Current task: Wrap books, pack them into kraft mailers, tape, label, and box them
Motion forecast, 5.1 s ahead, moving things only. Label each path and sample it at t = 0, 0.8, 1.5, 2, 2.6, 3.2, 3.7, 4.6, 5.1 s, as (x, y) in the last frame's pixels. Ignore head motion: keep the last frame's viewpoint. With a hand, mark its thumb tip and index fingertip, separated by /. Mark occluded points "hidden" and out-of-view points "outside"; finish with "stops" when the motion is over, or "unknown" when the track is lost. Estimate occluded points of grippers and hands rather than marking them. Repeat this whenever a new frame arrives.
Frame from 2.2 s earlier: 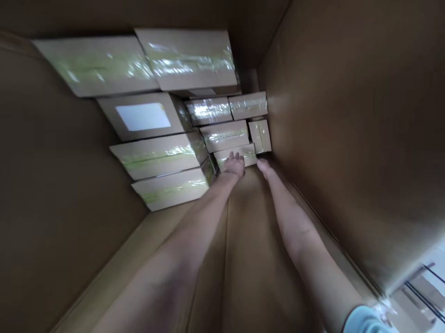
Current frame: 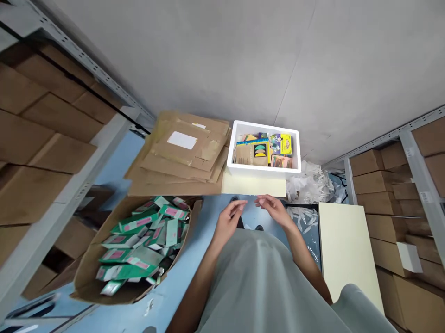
small pink book: (281, 162) (281, 162) (279, 163) (281, 158) (333, 214) (416, 293) (429, 271) (443, 257) outside
left hand: (243, 206)/(246, 204) (254, 154)/(255, 157) (257, 151)/(255, 155) (256, 156)/(257, 161) (325, 204)/(319, 205) (421, 280)/(402, 274) (430, 270)/(408, 259) (442, 249)/(421, 246) outside
right hand: (259, 201)/(256, 199) (268, 157)/(269, 159) (280, 163)/(277, 159) (288, 164)/(284, 164) (334, 225)/(327, 227) (412, 311)/(394, 302) (425, 289)/(424, 288) (442, 270)/(426, 263) outside

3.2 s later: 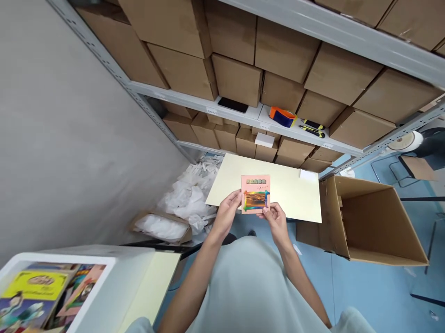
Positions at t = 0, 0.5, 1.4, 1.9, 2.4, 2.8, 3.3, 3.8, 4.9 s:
small pink book: (255, 194) (248, 167) (241, 150) (257, 142) (267, 154) (264, 152) (270, 153) (252, 146) (247, 149)
left hand: (242, 192)/(247, 190) (244, 170)/(242, 171) (228, 151)/(234, 155) (250, 156)/(252, 150) (258, 154)/(259, 159) (260, 158)/(257, 161) (260, 158)/(255, 153) (243, 148)/(242, 151) (230, 142)/(233, 144)
right hand: (264, 207)/(264, 208) (258, 179)/(261, 173) (246, 158)/(248, 158) (256, 147)/(252, 155) (275, 156)/(270, 159) (274, 160)/(271, 157) (275, 153)/(269, 157) (262, 152)/(267, 148) (253, 147)/(253, 147)

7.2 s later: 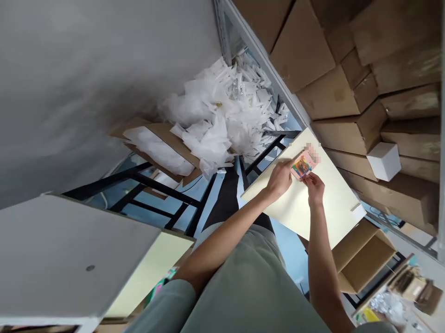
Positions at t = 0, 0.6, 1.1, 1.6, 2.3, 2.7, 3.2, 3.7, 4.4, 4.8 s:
white wrapping sheet: hidden (235, 123) (234, 118) (230, 120) (260, 153) (315, 202) (334, 216) (335, 213) (320, 200) (328, 204)
left hand: (286, 171)/(298, 161) (236, 149)/(238, 144) unknown

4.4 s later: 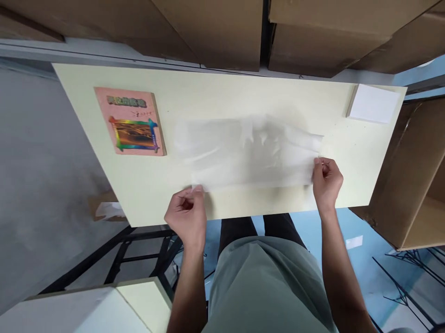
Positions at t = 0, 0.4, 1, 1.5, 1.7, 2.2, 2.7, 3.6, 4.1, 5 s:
small pink book: (131, 122) (131, 122) (131, 122) (127, 125) (122, 125) (213, 159) (218, 151) (227, 151) (251, 147) (251, 152)
white wrapping sheet: (250, 153) (247, 153) (251, 150) (218, 154) (218, 154) (218, 154) (218, 154) (263, 150) (272, 150) (266, 155)
left hand: (199, 187)/(195, 191) (245, 160)/(235, 135) (243, 147)/(235, 118) (86, 137)/(84, 130) (89, 133)/(101, 139) (189, 163)/(192, 170) (198, 162)/(199, 163) (221, 168)/(213, 153) (253, 156)/(252, 148) (257, 166)/(248, 157)
right hand: (318, 160)/(314, 165) (264, 158)/(265, 135) (280, 142)/(294, 118) (130, 156)/(112, 129) (124, 156)/(113, 130) (224, 164)/(228, 163) (234, 157)/(226, 151) (224, 176)/(224, 164) (271, 158)/(278, 136) (267, 162)/(260, 159)

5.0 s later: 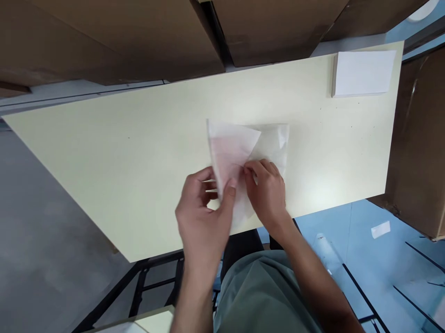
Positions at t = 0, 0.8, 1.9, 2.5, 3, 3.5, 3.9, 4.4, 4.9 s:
small pink book: (228, 162) (261, 160) (98, 171) (89, 174) stops
white wrapping sheet: (247, 162) (262, 165) (100, 178) (88, 181) stops
left hand: (234, 179)/(222, 170) (242, 168)/(240, 161) (69, 201)/(58, 179) outside outside outside outside outside unknown
right hand: (252, 169)/(243, 167) (281, 162)/(280, 160) (110, 166)/(126, 159) outside outside outside outside unknown

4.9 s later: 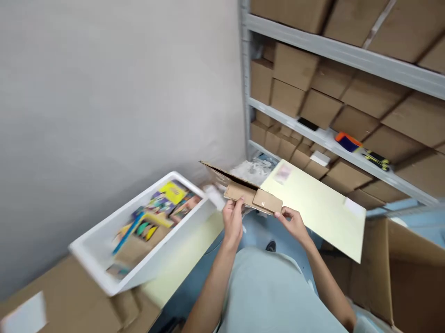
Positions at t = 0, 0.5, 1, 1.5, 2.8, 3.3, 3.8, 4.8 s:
small kraft mailer box: (243, 190) (311, 177) (317, 186) (320, 185) (323, 184) (322, 184) (323, 181) (325, 180)
left hand: (244, 197)/(241, 199) (306, 179)/(302, 179) (313, 172)/(310, 173) (311, 182)/(307, 183) (314, 184)/(312, 172) (309, 180)/(309, 182) (309, 179)/(309, 180) (309, 177)/(310, 178)
right hand: (275, 212)/(280, 221) (335, 193)/(331, 204) (329, 204)/(332, 209) (339, 189)/(336, 192) (341, 190)/(345, 188) (333, 194)/(330, 193) (334, 191)/(332, 191) unknown

